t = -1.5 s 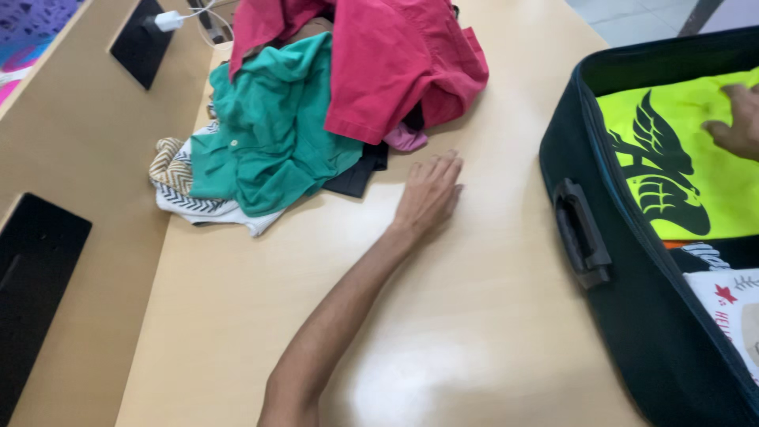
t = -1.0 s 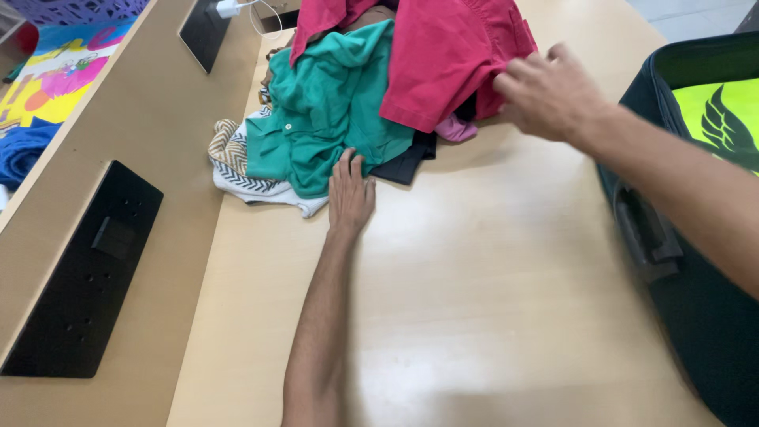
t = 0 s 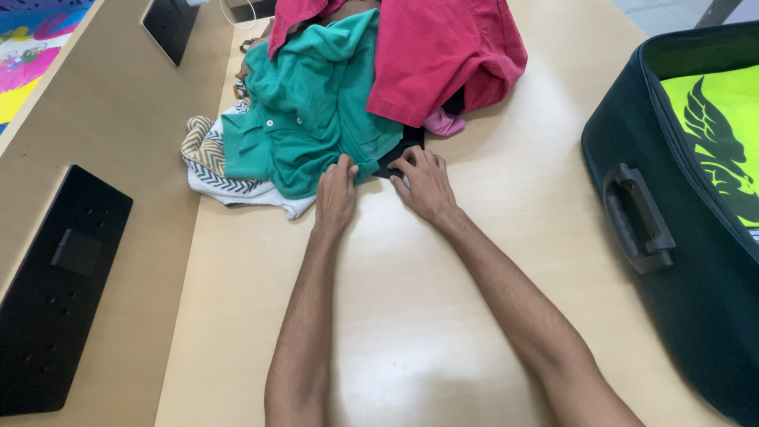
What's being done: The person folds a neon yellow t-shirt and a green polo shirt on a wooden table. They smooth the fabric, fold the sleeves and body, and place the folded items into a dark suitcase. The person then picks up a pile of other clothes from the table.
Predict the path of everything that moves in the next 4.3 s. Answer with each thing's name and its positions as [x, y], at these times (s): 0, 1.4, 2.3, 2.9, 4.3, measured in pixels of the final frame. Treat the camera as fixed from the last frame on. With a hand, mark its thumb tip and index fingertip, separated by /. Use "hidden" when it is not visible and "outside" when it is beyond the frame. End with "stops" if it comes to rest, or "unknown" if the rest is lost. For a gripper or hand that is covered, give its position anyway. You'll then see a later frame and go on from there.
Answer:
green polo shirt: [312, 107] [368, 210] [389, 262] [389, 287] [413, 267]
left hand: [355, 167]/[352, 168] [409, 255]/[388, 231] [342, 272]/[334, 248] [328, 283]/[326, 267] [322, 275]/[317, 268]
right hand: [393, 181]/[392, 168] [404, 207]/[401, 201] [437, 237]/[436, 213] [431, 333]/[423, 297] [419, 305]/[419, 268]

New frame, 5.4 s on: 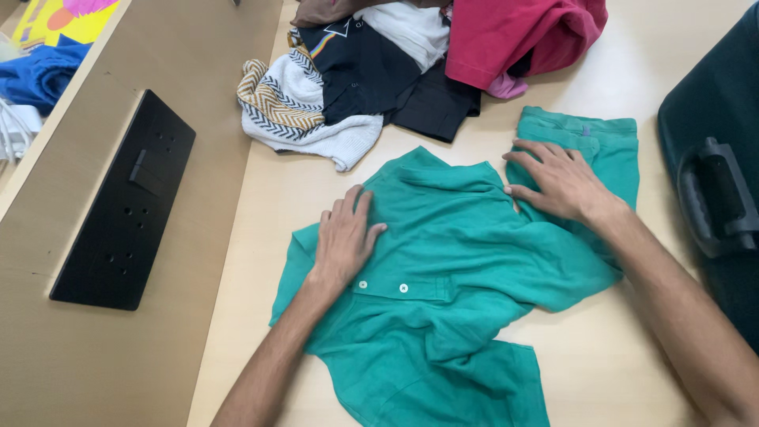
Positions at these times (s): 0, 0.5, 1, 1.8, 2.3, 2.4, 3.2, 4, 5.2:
green polo shirt: [457, 267] [443, 273] [433, 254] [427, 211] [425, 254] [419, 241] [323, 34] [457, 236] [453, 268]
left hand: [379, 227]/[366, 205] [328, 223]/[326, 212] [363, 150]/[356, 143] outside [259, 241]/[260, 194] [268, 250]/[265, 216] unknown
right hand: [507, 190]/[510, 158] [571, 203]/[564, 174] [571, 165]/[581, 170] [419, 192]/[414, 132] [578, 248]/[572, 220] [569, 199]/[569, 183] [649, 110]/[655, 81] [571, 274]/[573, 235] [547, 150]/[542, 114]

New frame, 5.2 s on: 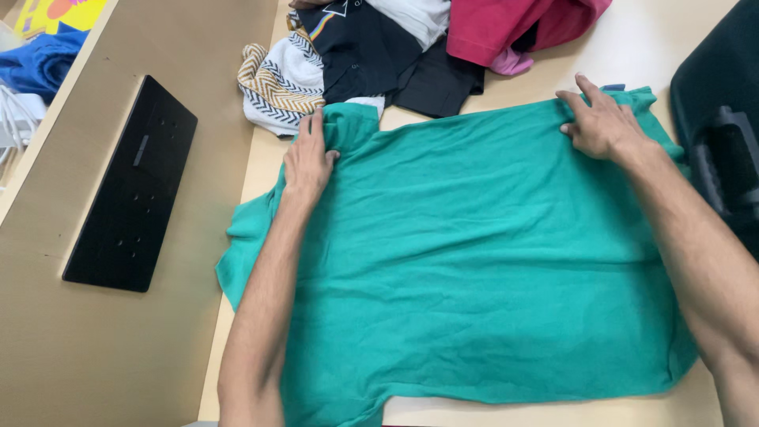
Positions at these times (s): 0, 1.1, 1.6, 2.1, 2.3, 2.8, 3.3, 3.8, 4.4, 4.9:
green polo shirt: [463, 255] [463, 246] [468, 264] [465, 275] [468, 280] [463, 268] [469, 262] [466, 239] stops
left hand: [335, 154]/[315, 108] [308, 124]/[283, 115] [277, 178]/[257, 170] [284, 261]/[259, 255] [327, 221]/[318, 201] [327, 198]/[313, 171] [284, 183]/[275, 180] [281, 166]/[273, 174] [256, 172]/[249, 162] [369, 203]/[342, 173]
right hand: [564, 130]/[560, 91] [585, 118]/[614, 93] [650, 173]/[655, 138] [656, 183]/[670, 155] [572, 165]/[592, 140] [590, 134]/[604, 107] [583, 132]/[592, 106] [600, 111]/[615, 87] stops

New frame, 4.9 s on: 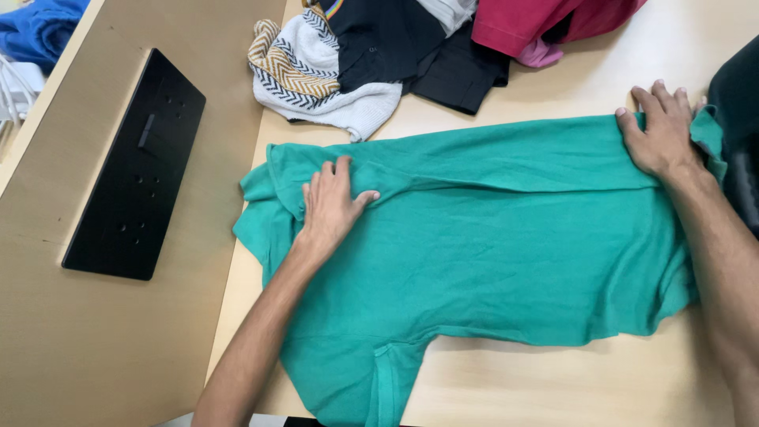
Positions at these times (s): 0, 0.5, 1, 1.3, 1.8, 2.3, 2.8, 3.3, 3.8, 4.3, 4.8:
left hand: [374, 195]/[349, 162] [359, 285]/[358, 266] [339, 191]/[308, 155] [330, 191]/[301, 150] [352, 253]/[350, 230] [315, 254]/[325, 233] [324, 183]/[318, 151] [313, 183]/[303, 148] [310, 182]/[300, 148] [338, 227]/[328, 199] [398, 321]/[387, 279]
right hand: [621, 112]/[635, 88] [620, 114]/[632, 94] [567, 140]/[575, 113] [516, 162]/[523, 128] [390, 240]/[379, 228] [426, 226]/[411, 220] [522, 162]/[529, 152] [632, 134]/[654, 111] [624, 139]/[644, 113] [582, 236]/[602, 223] [688, 270]/[700, 249]

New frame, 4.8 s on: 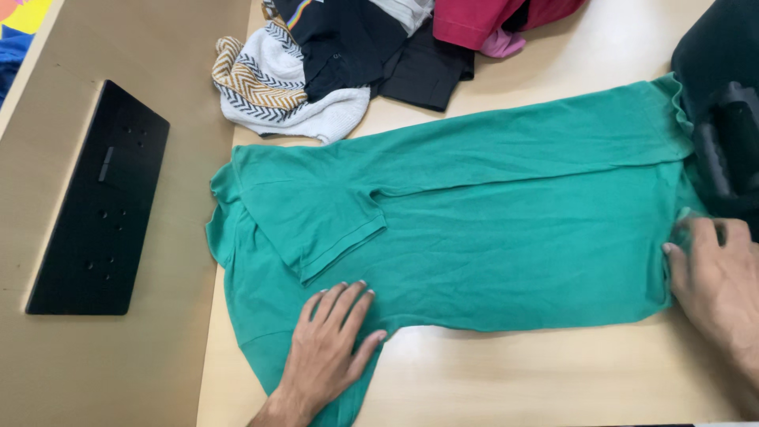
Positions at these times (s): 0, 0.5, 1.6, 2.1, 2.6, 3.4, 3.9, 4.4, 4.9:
green polo shirt: [445, 225] [451, 236] [452, 241] [439, 238] [452, 240] [440, 237] [445, 241] [452, 240] [452, 242]
left hand: [381, 332]/[365, 291] [379, 349]/[384, 321] [358, 412]/[353, 399] [323, 383]/[323, 374] [299, 279]/[299, 240] [272, 276]/[283, 252] [270, 229]/[272, 224] [260, 207]/[259, 200] [268, 172]/[261, 182]
right hand: [675, 247]/[685, 224] [680, 252]/[714, 236] [713, 332]/[685, 287] [703, 336]/[686, 288] [540, 331]/[533, 299] [346, 267]/[343, 236] [301, 267]/[294, 226] [318, 199]/[329, 181] [359, 157]/[377, 160]

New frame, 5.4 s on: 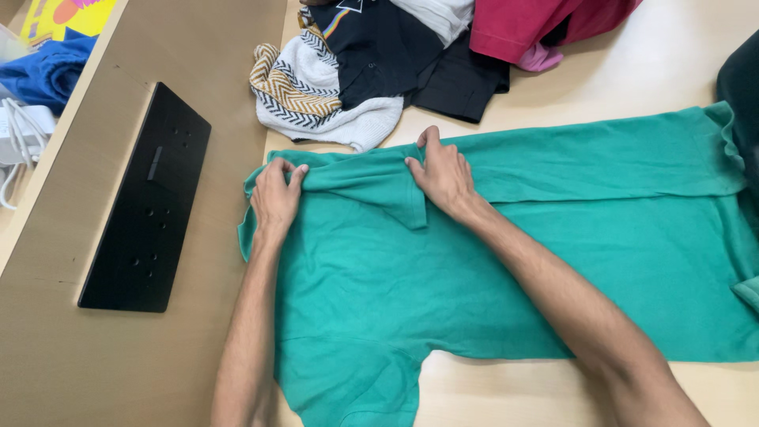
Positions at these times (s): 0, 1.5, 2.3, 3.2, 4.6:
green polo shirt: [489, 249] [492, 250] [486, 258] [483, 261] [484, 198]
left hand: [304, 165]/[290, 173] [320, 186]/[311, 164] [379, 378]/[361, 375] [356, 396]/[359, 382] [299, 172]/[298, 169]
right hand: [407, 158]/[424, 140] [413, 210]/[408, 171] [746, 372]/[735, 320] outside/[744, 335] [747, 159]/[757, 161]

